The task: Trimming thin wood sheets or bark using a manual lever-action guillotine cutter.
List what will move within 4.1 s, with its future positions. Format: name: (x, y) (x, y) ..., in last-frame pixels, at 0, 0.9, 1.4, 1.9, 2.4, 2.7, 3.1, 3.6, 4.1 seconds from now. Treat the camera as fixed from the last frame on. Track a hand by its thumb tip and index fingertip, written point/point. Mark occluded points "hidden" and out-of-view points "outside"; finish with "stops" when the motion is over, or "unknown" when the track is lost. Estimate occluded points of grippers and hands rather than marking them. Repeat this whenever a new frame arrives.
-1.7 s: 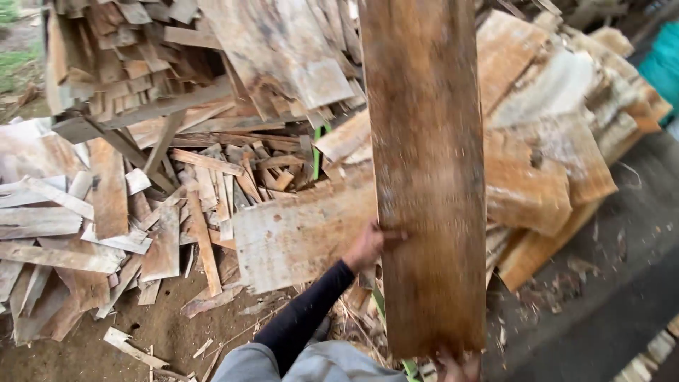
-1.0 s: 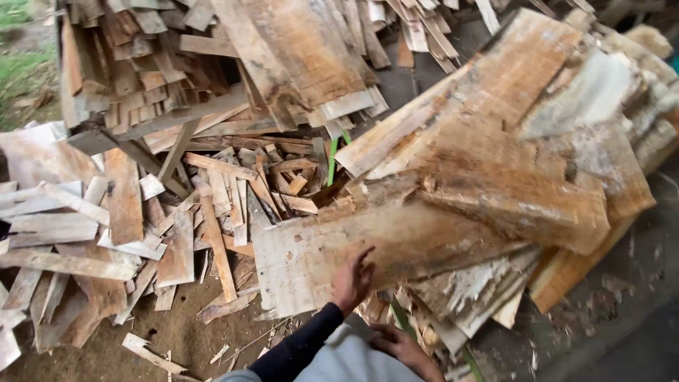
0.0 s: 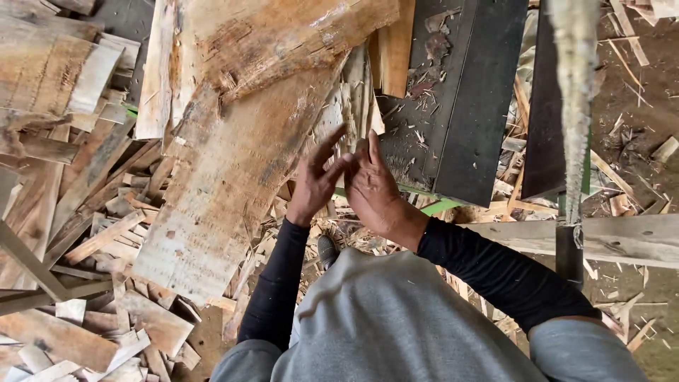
left hand: (349, 156)/(342, 124) (409, 191)/(404, 141) (378, 181)/(372, 142) (383, 198)/(356, 150) (416, 221)/(412, 209) (416, 205)/(413, 193) (400, 167)/(395, 164) (434, 218)/(425, 199) (454, 232)/(441, 210)
right hand: (372, 143)/(342, 140) (361, 215)/(346, 197) (372, 157)/(343, 165) (370, 181)/(372, 179) (372, 182)/(374, 164) (373, 158)/(379, 148) (383, 146)/(391, 136) (396, 130)/(396, 111) (384, 122)/(386, 108)

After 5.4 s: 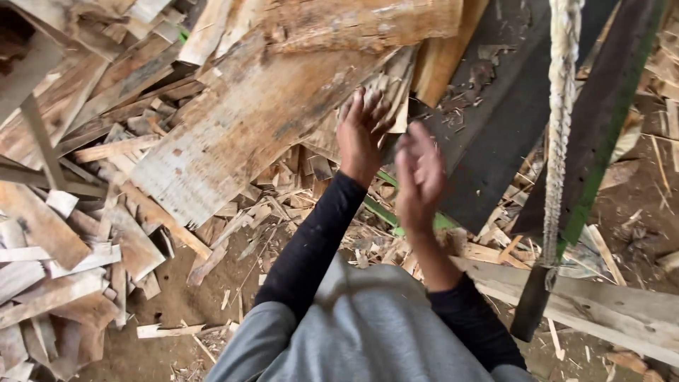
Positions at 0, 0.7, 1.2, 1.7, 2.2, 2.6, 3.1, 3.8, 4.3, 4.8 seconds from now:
small curled brown veneer piece: (361, 21) (361, 21) (361, 21) (361, 21) (361, 21) (361, 21) outside outside (211, 34) (398, 62)
left hand: (362, 103)/(366, 94) (396, 87)/(385, 69) (399, 82)/(406, 75) (430, 117)/(448, 92) (421, 127)/(418, 123) (341, 73)/(340, 42) (326, 41)/(328, 42) (226, 43)/(229, 49) (143, 6)/outside (354, 169)/(351, 171)
right hand: (400, 157)/(413, 130) (310, 229)/(329, 220) (354, 229)/(353, 236) (353, 220)/(344, 209) (289, 150)/(310, 150) (341, 136)/(346, 119) (370, 117)/(387, 84) (381, 128)/(414, 88) (364, 145)/(377, 136) (374, 159)/(411, 140)

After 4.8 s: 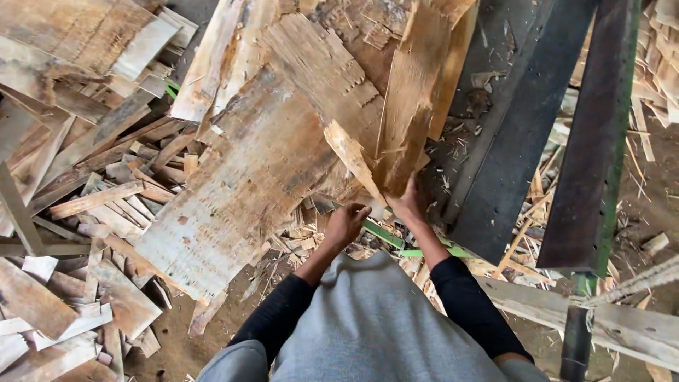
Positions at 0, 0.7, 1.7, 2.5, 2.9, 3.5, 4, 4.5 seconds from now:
small curled brown veneer piece: (408, 101) (373, 124) (524, 178) (549, 152) (525, 137) (530, 174) (508, 175) (542, 153)
green cutter blade lever with black handle: (596, 149) (596, 149) (596, 149) (678, 183) (599, 174) (650, 194) stops
left hand: (368, 209)/(363, 208) (348, 195)/(344, 199) (468, 228)/(466, 223) (486, 200)/(477, 193) (477, 192)/(470, 187) (456, 210)/(466, 174) (425, 196)/(425, 192) (461, 145)/(460, 142)
right hand: (383, 191)/(418, 168) (410, 209)/(405, 211) (524, 297)/(515, 289) (577, 312)/(589, 307) (505, 293)/(514, 297) (547, 312)/(557, 317) stops

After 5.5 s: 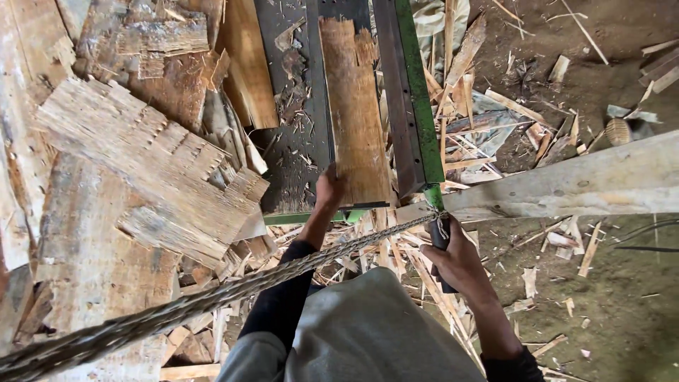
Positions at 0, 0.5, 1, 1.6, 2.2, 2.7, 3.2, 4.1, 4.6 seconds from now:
small curled brown veneer piece: (355, 111) (363, 98) (346, 107) (283, 153) (284, 136) (167, 202) outside outside outside
jagged tan veneer scrap: (149, 164) (149, 164) (149, 164) (149, 164) (149, 164) (149, 164) (149, 164) (144, 179) (221, 125)
green cutter blade lever with black handle: (408, 101) (413, 100) (394, 109) (397, 117) (405, 112) (396, 89) (388, 68) (384, 87) (385, 102)
left hand: (344, 175)/(336, 162) (358, 160)/(346, 149) (339, 170)/(333, 160) (223, 155)/(238, 141) (231, 161)/(234, 152) (239, 242)/(229, 230) outside (160, 245)/(152, 221) (198, 239)/(205, 230)
right hand: (421, 246)/(437, 222) (431, 240)/(448, 211) (411, 254)/(429, 229) (418, 250)/(438, 216) (408, 248)/(426, 237) unknown

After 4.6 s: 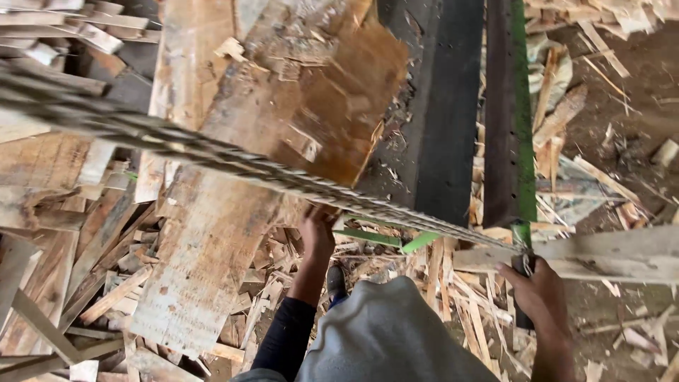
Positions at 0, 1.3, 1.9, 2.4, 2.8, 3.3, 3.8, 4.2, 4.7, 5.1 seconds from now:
jagged tan veneer scrap: (345, 111) (576, 207) stops
long brown veneer sheet with pale end: (239, 180) (239, 180) (266, 188) (293, 176) (306, 171) (364, 163) (388, 149) (441, 120) (480, 128) (443, 137)
left hand: (314, 204)/(317, 198) (313, 237)/(326, 235) (297, 268)/(311, 261) (264, 262)/(245, 260) (267, 234)/(268, 237) (297, 201)/(301, 192) (330, 169)/(333, 169) (391, 181)/(390, 165) (403, 174)/(415, 139) (355, 201)/(359, 186)
right hand: (500, 269)/(520, 272) (501, 269)/(521, 271) (471, 274)/(517, 255) (328, 262)/(340, 246) (333, 228)/(347, 218) (401, 185)/(412, 168) (402, 168)/(418, 170) (438, 151)/(439, 137) (449, 139)/(452, 129) (457, 136)/(481, 130)

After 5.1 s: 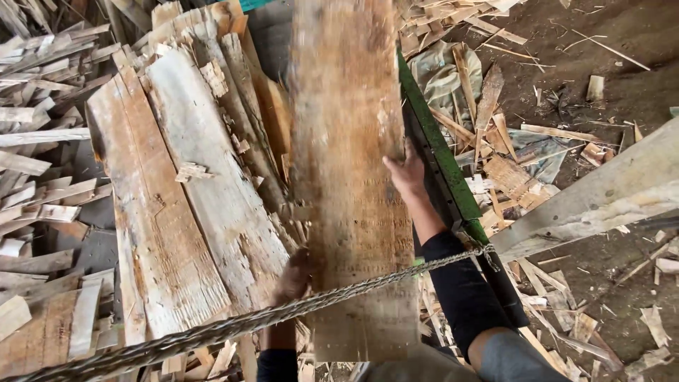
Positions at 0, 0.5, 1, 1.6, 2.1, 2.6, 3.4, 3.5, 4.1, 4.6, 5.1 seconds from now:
long brown veneer sheet with pale end: (352, 180) (368, 185) (362, 185) (362, 182) (368, 170) (365, 159) (351, 173) (350, 175) (357, 181) (360, 180) (354, 208)
green cutter blade lever with black handle: (440, 149) (440, 149) (420, 127) (405, 135) (408, 131) (405, 139) (419, 153) (424, 162) (449, 200) (448, 201) (418, 224)
left hand: (320, 258)/(320, 242) (350, 276)/(349, 261) (353, 275)/(349, 263) (365, 261)/(362, 244) (370, 242)/(373, 234) (367, 224)/(369, 214) (346, 234)/(347, 222) (342, 241)/(337, 228) (367, 258)/(349, 240) (369, 253)/(349, 234) (359, 266)/(340, 246)
right hand: (387, 160)/(407, 144) (444, 270)/(448, 255) (508, 268)/(499, 264) (518, 274)/(517, 252) (510, 272)/(513, 242) (515, 278)/(520, 261) (479, 285)/(490, 276) (476, 282)/(489, 272) (478, 260)/(487, 227) (478, 249)/(489, 220) (455, 282)/(465, 243)

